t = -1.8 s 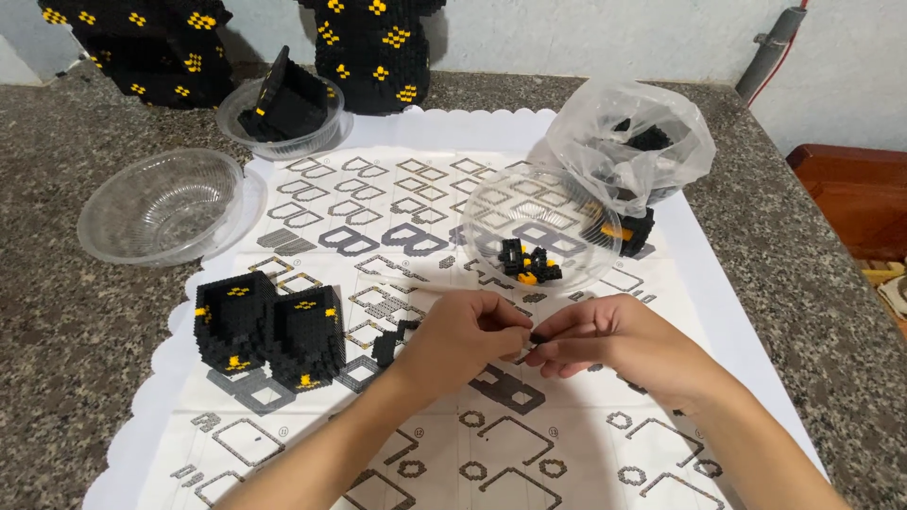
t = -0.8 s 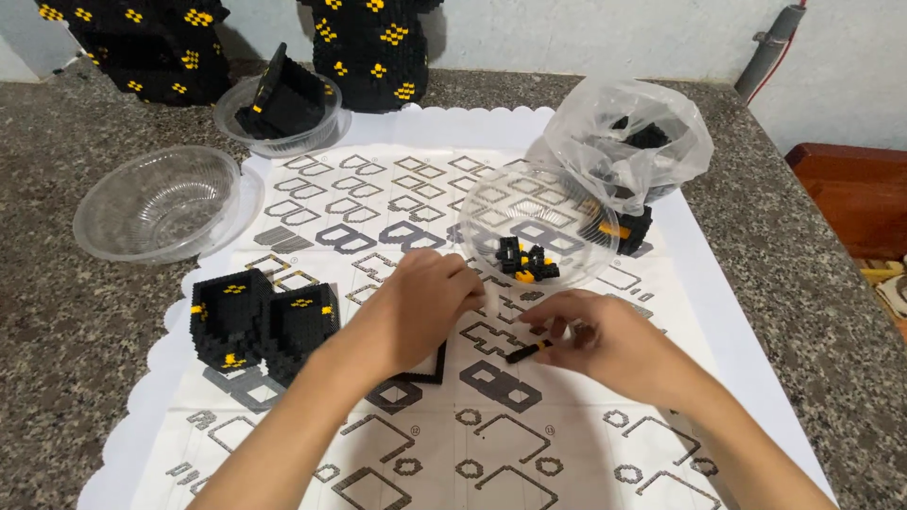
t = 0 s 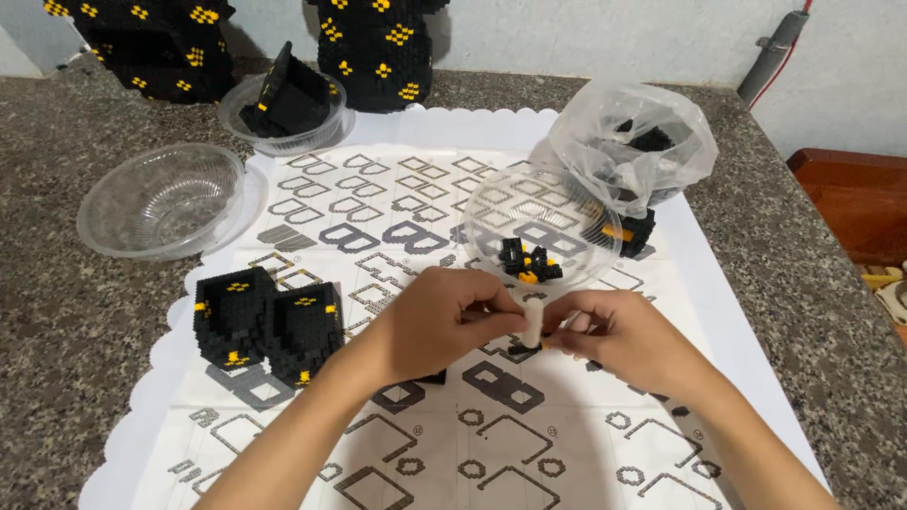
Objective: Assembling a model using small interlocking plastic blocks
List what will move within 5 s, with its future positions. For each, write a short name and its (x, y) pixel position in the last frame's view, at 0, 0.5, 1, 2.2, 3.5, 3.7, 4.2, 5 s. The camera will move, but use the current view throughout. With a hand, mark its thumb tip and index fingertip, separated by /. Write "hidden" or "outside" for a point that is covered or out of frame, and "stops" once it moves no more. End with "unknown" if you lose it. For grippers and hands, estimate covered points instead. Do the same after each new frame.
small white plastic mallet: (530, 322) (532, 331) (535, 319) (539, 335) (464, 303) (471, 303) (487, 313) (514, 323)
left hand: (519, 318)/(513, 327) (524, 335)/(521, 338) (529, 324)/(524, 324) (530, 341)/(528, 344) (455, 315)/(462, 307) (470, 313)/(466, 307) (492, 321)/(475, 336) (514, 333)/(508, 344)
right hand: (550, 339)/(537, 322) (551, 334)/(540, 323) (556, 336)/(539, 318) (552, 341)/(545, 324) (531, 341)/(526, 329) (534, 339)/(525, 327) (536, 339)/(526, 328) (529, 346)/(519, 334)

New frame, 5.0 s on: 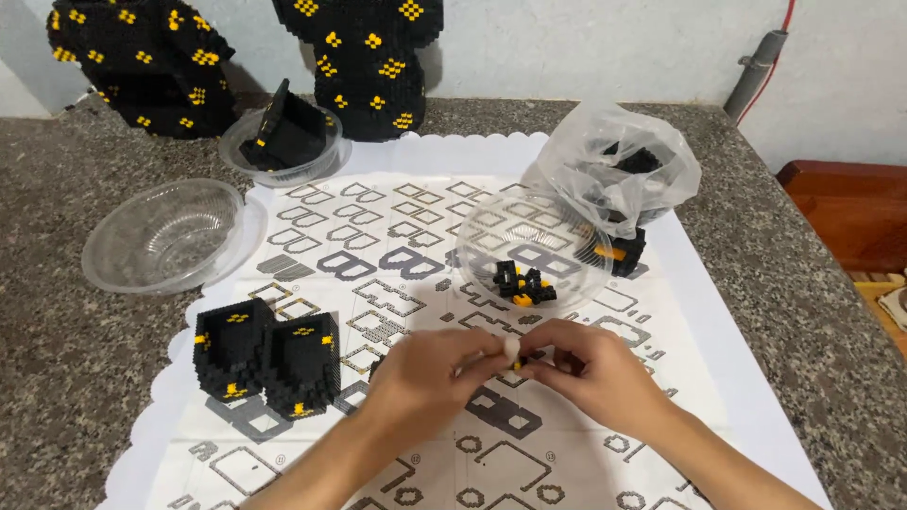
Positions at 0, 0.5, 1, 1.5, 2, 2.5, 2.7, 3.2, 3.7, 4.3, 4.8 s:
small white plastic mallet: (507, 348) (511, 357) (493, 350) (489, 361) (499, 351) (505, 356) (509, 358) (510, 353) (483, 363) (492, 367) (500, 347)
left hand: (507, 359)/(502, 370) (503, 367)/(506, 375) (494, 360)/(490, 373) (486, 370)/(478, 381) (498, 360)/(492, 373) (504, 366)/(496, 375) (497, 365)/(505, 366) (500, 367)/(498, 376) (476, 371)/(475, 376) (484, 377)/(483, 383) (496, 353)/(498, 365)

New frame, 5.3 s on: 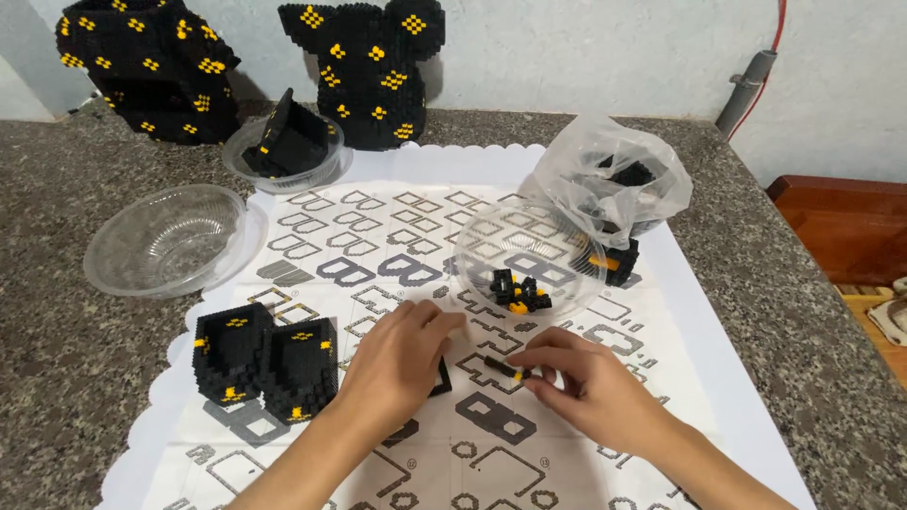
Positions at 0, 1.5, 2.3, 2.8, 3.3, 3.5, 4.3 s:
black and yellow block strip: (505, 370) (512, 388) stops
clear plastic bowl of loose black and yellow blocks: (531, 262) (547, 280) (561, 282) (568, 286) (543, 269) stops
left hand: (448, 337)/(461, 322) (491, 370)/(509, 342) (496, 376)/(515, 345) (497, 376)/(515, 345) (496, 373)/(504, 303) (491, 367)/(506, 316) (512, 377)/(513, 370)
right hand: (532, 381)/(508, 367) (572, 332)/(560, 294) (572, 337)/(549, 309) (567, 335)/(552, 313) (578, 327)/(566, 313) (557, 346)/(553, 323) (524, 373)/(524, 350)

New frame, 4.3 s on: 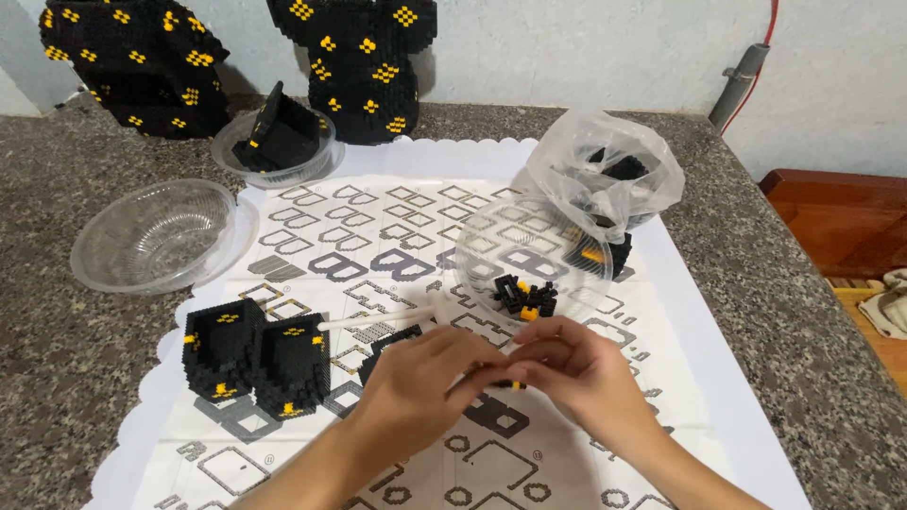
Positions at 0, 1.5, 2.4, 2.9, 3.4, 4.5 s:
black and yellow block strip: (507, 384) (519, 365) (511, 358) (512, 360) (511, 362) (517, 368)
right hand: (518, 367)/(517, 345) (524, 382)/(510, 335) (532, 360)/(524, 342) (529, 363)/(521, 343) (528, 368)/(518, 344) (522, 386)/(510, 353)

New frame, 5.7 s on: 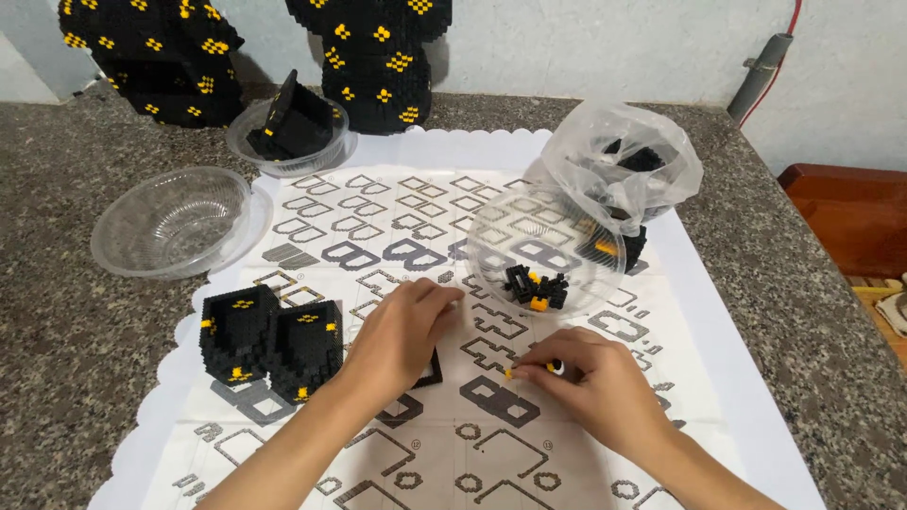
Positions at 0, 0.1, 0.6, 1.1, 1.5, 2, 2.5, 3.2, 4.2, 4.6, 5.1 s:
black and yellow block strip: (522, 373) (522, 366) (524, 375) (518, 376) (517, 377) (518, 380) (512, 382) (503, 386) (519, 391) stops
small white plastic mallet: (466, 302) (470, 302) (484, 322) (516, 355) (517, 357) (519, 358) (533, 365) (506, 335) (521, 370) (503, 353) (501, 375)
tiny yellow block: (509, 374) (511, 365) (508, 375) (504, 377) (503, 380) hidden hidden (483, 371) hidden hidden hidden
tiny black block: (556, 367) (561, 369) (589, 378) stops
left hand: (454, 311)/(460, 294) (461, 310)/(469, 316) (474, 330)/(482, 321) (500, 369)/(499, 381) (512, 369)/(496, 379) (506, 368)/(506, 374) (532, 371)/(515, 385) (499, 349)/(493, 349) (517, 380)/(501, 391) (498, 365)/(485, 380) (489, 387)/(491, 387)
right hand: (523, 370)/(517, 369) (528, 364)/(524, 351) (534, 380)/(524, 354) (545, 376)/(527, 355) (548, 377)/(524, 359) (538, 393)/(523, 359) (533, 397)/(515, 354) (535, 369)/(518, 353) (533, 389)/(512, 355) stops

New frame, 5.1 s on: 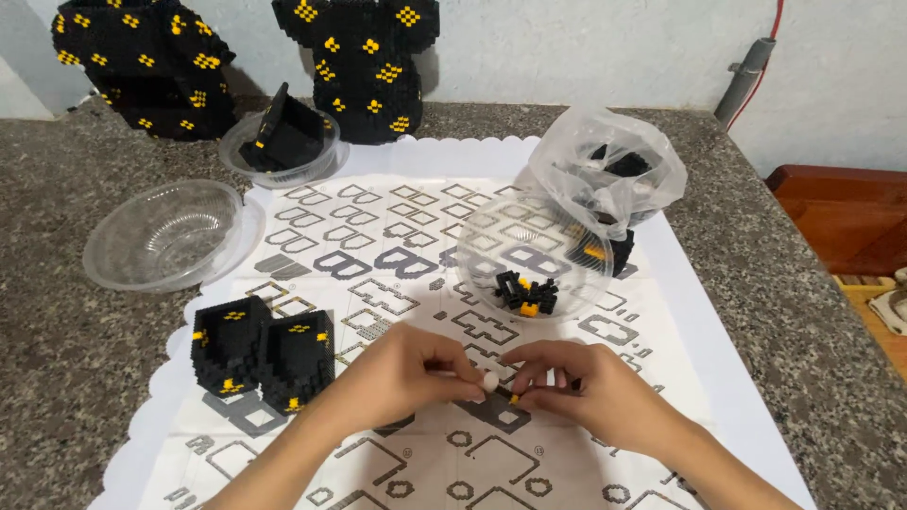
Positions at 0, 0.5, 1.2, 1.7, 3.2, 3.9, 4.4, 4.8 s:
small white plastic mallet: (489, 381) (498, 390) (487, 387) (483, 401) (511, 399) (462, 320) (438, 330) hidden
left hand: (477, 393)/(480, 393) (489, 407)/(484, 405) (479, 401)/(474, 401) (479, 411)/(465, 411) (501, 408)/(509, 401) (433, 330)/(456, 318) (487, 404)/(494, 391) (449, 323)/(444, 337)

